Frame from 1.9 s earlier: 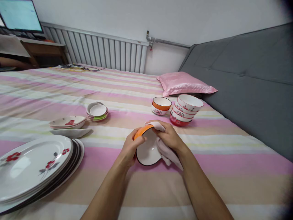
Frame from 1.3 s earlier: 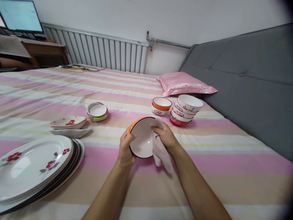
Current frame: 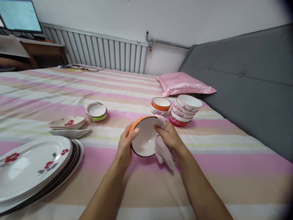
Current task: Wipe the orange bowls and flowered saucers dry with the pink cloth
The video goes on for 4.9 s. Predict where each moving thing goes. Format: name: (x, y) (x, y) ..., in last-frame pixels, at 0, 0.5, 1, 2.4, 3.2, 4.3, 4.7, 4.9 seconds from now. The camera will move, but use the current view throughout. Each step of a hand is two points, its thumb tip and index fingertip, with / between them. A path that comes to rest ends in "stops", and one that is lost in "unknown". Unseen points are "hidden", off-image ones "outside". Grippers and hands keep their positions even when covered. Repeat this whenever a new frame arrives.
orange bowl with white inside: (146, 136) (147, 142) (148, 146) (134, 130) stops
pink cloth: (163, 147) (163, 142) (167, 156) (147, 153) (155, 129) (149, 144) (153, 139) (154, 138)
left hand: (139, 128)/(141, 120) (144, 139)/(147, 132) (145, 141)/(147, 137) (126, 131)/(126, 127) (125, 130)/(122, 132) (129, 132)/(125, 126) (130, 130)/(122, 123) (132, 131)/(124, 122)
right hand: (154, 126)/(151, 119) (151, 131)/(151, 115) (153, 128)/(145, 124) (145, 132)/(144, 134) (157, 127)/(152, 119) (137, 149)/(129, 138) (136, 161)/(123, 150) (138, 156)/(126, 142)

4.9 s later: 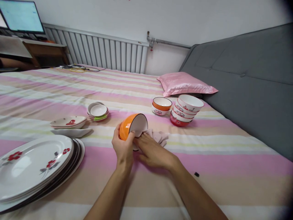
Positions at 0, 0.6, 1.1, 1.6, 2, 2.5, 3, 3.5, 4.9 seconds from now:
orange bowl with white inside: (134, 130) (136, 131) (136, 131) (137, 131) (136, 132) (131, 129) (134, 130) (135, 134) (145, 140)
pink cloth: (155, 138) (153, 131) (153, 137) (144, 146) (146, 138) (151, 137) (146, 145) (161, 128) (149, 134)
left hand: (133, 130)/(125, 122) (134, 131)/(132, 124) (133, 131)/(129, 124) (134, 131)/(132, 125) (134, 130)/(130, 123) (126, 130)/(124, 127) (127, 130)/(127, 128) (132, 130)/(127, 124) (151, 143)/(149, 132)
right hand: (139, 155)/(127, 141) (141, 150)/(132, 128) (137, 165)/(129, 147) (148, 140)/(139, 134) (138, 141)/(134, 137) (133, 159)/(123, 145) (139, 152)/(125, 143) (168, 117)/(167, 109) (150, 135)/(140, 130)

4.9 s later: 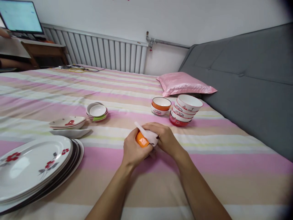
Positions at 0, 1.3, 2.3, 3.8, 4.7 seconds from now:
orange bowl with white inside: (144, 141) (149, 145) (140, 128) hidden hidden
pink cloth: (148, 134) (155, 145) (170, 129) (145, 148) (142, 149)
left hand: (150, 143)/(148, 132) (145, 133)/(148, 135) (142, 142)/(147, 134) (130, 138)/(132, 138) (145, 141)/(146, 131)
right hand: (149, 135)/(139, 130) (157, 131)/(156, 134) (189, 107)/(172, 104) (155, 123)/(152, 123) (146, 134)/(138, 128)

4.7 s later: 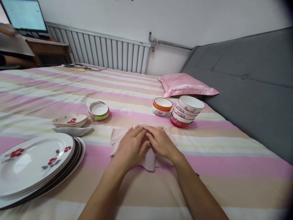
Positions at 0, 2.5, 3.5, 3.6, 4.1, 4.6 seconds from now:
pink cloth: (144, 149) (153, 145) (148, 139) (146, 137) (143, 131) (148, 137)
left hand: (147, 141)/(148, 131) (148, 136)/(148, 132) (144, 140)/(144, 130) (140, 137)/(141, 130) (137, 135)/(136, 126) (140, 137)/(142, 130)
right hand: (148, 133)/(140, 127) (159, 124)/(157, 116) (153, 130)/(156, 121) (152, 128)/(153, 122) (149, 132)/(148, 126) (157, 133)/(156, 115)

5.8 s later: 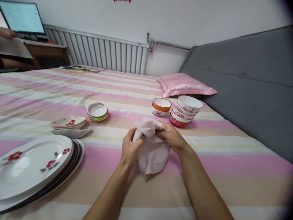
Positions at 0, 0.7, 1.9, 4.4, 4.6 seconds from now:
orange bowl with white inside: hidden hidden (146, 135) (149, 142) (151, 140)
pink cloth: (151, 147) (136, 134) hidden (153, 133) (152, 137)
left hand: (141, 141)/(143, 131) (126, 137)/(123, 129) (147, 138)/(142, 124) (142, 129)/(145, 132) (142, 131)/(145, 133)
right hand: (153, 134)/(147, 126) (143, 127)/(143, 124) unknown

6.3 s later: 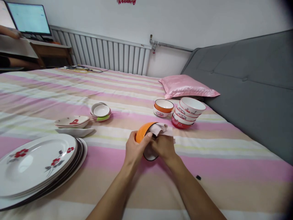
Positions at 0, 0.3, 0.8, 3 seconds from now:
pink cloth: (160, 131) (160, 132) (151, 141) (150, 145)
left hand: (150, 133)/(144, 134) (152, 135)/(141, 129) (140, 127)/(144, 129) (140, 132)/(141, 131)
right hand: (149, 135)/(149, 132) (149, 134)/(148, 129) (149, 141)/(150, 141) (156, 124)/(153, 126)

